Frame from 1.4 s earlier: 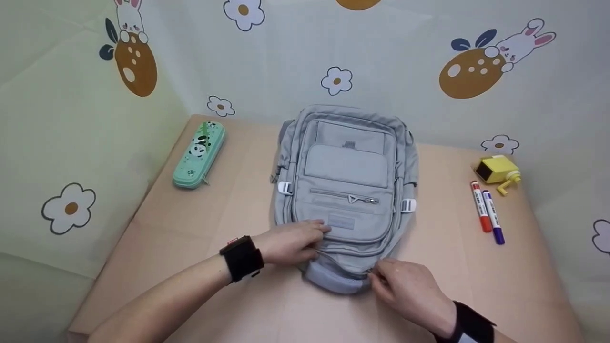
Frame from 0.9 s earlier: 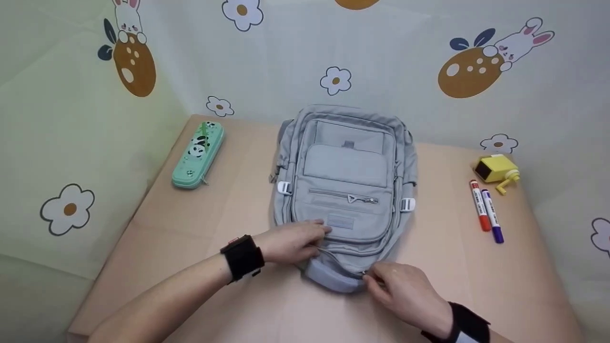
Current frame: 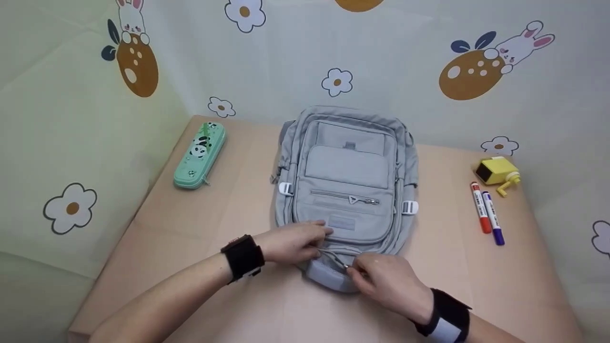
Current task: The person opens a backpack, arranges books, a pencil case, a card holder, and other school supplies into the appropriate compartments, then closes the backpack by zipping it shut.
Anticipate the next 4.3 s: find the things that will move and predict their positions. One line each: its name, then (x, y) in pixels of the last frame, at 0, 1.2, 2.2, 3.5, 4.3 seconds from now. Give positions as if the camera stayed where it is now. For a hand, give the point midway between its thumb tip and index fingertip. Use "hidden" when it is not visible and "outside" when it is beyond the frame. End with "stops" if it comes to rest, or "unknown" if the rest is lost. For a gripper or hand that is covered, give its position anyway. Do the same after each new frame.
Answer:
left hand: (311, 254) (311, 254) (347, 265) (321, 262) (302, 257)
right hand: (351, 276) (377, 265) stops

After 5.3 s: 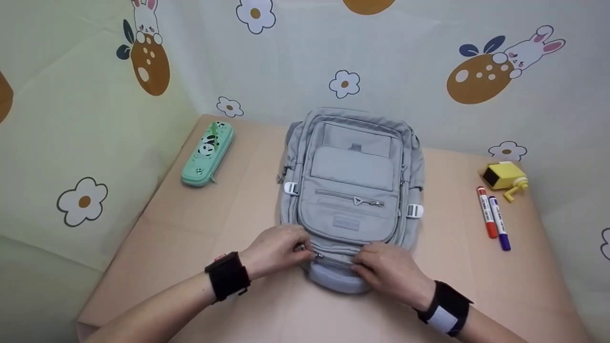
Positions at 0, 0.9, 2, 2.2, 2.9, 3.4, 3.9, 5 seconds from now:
left hand: (307, 258) (275, 239) (276, 242) (275, 239) (271, 214) (271, 214) (270, 214) (273, 191)
right hand: (349, 270) (348, 274) (311, 258) (309, 258) (310, 259) (297, 244) (288, 231) (289, 232)

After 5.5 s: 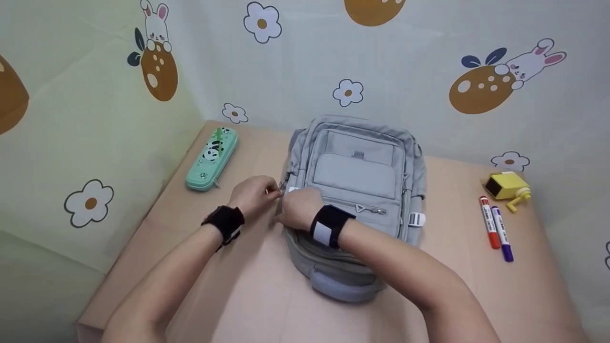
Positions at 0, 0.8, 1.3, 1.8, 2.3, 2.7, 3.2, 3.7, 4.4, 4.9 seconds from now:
left hand: (276, 197) (279, 186) (279, 188) (278, 191) (277, 193) (277, 194) (334, 204) (387, 209) (383, 203) (382, 203)
right hand: (285, 217) (294, 217) (293, 219) (336, 206) (409, 214) (409, 220) (408, 220) (408, 221) (397, 186) (399, 192)

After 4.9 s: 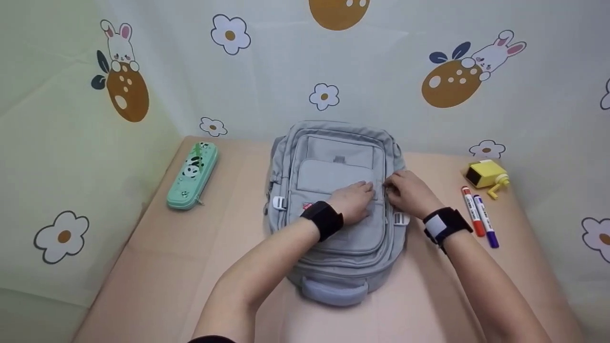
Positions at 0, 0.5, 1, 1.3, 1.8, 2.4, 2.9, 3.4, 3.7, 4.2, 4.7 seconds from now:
left hand: (368, 204) (368, 204) (368, 204) (368, 204) (368, 204) (370, 242) (365, 242) (365, 241) (365, 241) (358, 253) (343, 259)
right hand: (384, 191) (386, 194) (390, 193) (392, 203) (389, 210) (391, 207) (393, 210) (395, 225) (395, 234) stops

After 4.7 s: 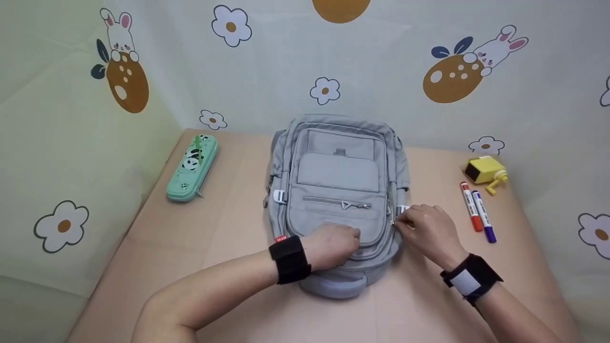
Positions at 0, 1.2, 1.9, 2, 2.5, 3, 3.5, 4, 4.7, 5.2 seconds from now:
left hand: (342, 252) (342, 255) (322, 251) (319, 249) (312, 250) (313, 250) (304, 250) (294, 245) stops
right hand: (393, 226) (389, 250) (392, 246) (391, 245) (390, 254) (366, 262) (367, 258) (370, 262) (333, 258) (330, 256)

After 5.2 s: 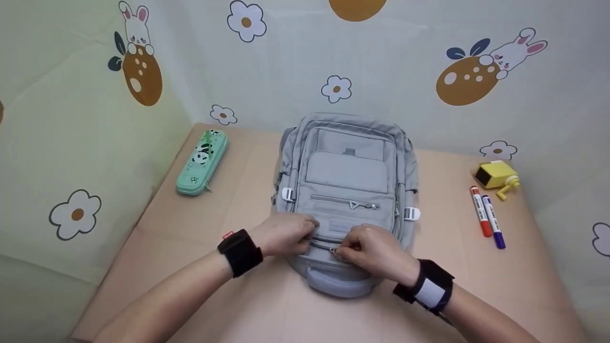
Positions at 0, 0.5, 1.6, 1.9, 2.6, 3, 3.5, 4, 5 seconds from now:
left hand: (299, 243) (300, 243) (336, 261) (333, 264) (325, 250) (317, 252) (293, 244) (294, 245) (285, 237)
right hand: (337, 255) (369, 259) (368, 255) (368, 255) (368, 254) (369, 254) (369, 253) (354, 257) (336, 251)

